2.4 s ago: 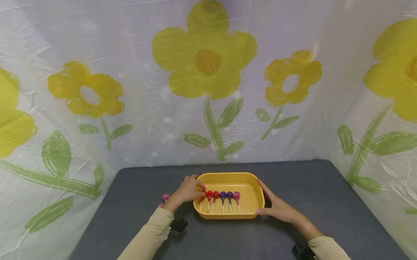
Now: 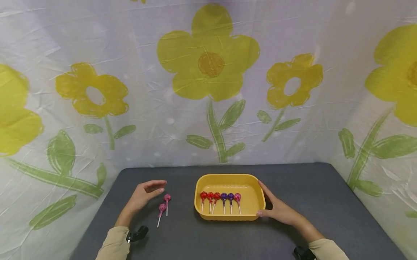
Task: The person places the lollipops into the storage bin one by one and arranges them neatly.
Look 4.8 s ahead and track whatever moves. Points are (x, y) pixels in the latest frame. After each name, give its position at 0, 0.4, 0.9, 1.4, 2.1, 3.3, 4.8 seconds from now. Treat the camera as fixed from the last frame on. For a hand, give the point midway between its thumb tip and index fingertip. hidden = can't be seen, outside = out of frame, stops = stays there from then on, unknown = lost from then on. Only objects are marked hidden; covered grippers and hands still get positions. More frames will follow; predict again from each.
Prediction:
pink lollipop with white stick: (167, 201) (167, 201) (168, 201) (168, 200) (168, 185) (200, 163) (234, 181)
left hand: (162, 186) (161, 193) (164, 195) (166, 195) (165, 179) (200, 159) (230, 176)

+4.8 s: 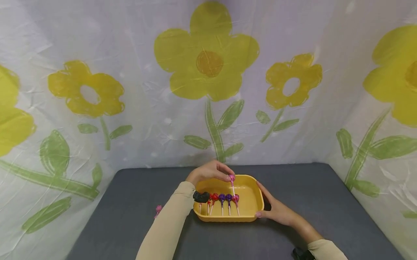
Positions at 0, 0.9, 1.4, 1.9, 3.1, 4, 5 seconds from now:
pink lollipop with white stick: (233, 182) (242, 190) (245, 195) (244, 199) stops
left hand: (228, 177) (237, 185) (240, 190) (240, 194) (240, 196) (240, 196) (234, 183)

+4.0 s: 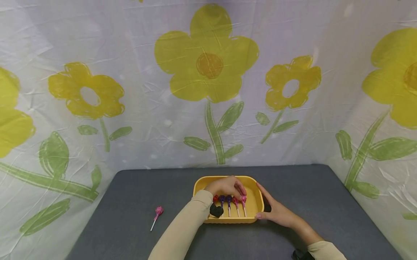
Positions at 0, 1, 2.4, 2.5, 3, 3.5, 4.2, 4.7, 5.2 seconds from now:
left hand: (240, 197) (233, 184) (169, 189) (165, 191) (157, 199) (156, 205) (158, 210) (161, 211) (162, 210)

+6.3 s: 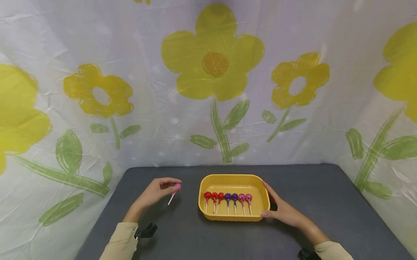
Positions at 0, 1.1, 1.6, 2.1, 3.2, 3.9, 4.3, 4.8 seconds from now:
pink lollipop with white stick: (175, 191) (201, 179) (215, 178) (228, 178) (249, 187) (255, 194) (257, 204) (256, 205)
left hand: (176, 186) (202, 174) (214, 173) (225, 174) (243, 182) (250, 190) (251, 190) (250, 195)

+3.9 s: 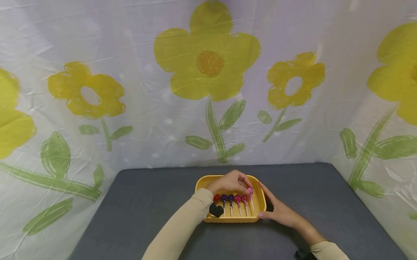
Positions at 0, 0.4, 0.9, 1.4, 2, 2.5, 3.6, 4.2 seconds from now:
pink lollipop with white stick: (251, 195) (253, 205) stops
left hand: (246, 190) (247, 191) (246, 196) (244, 196) (240, 197) (242, 197) (251, 200) (251, 201)

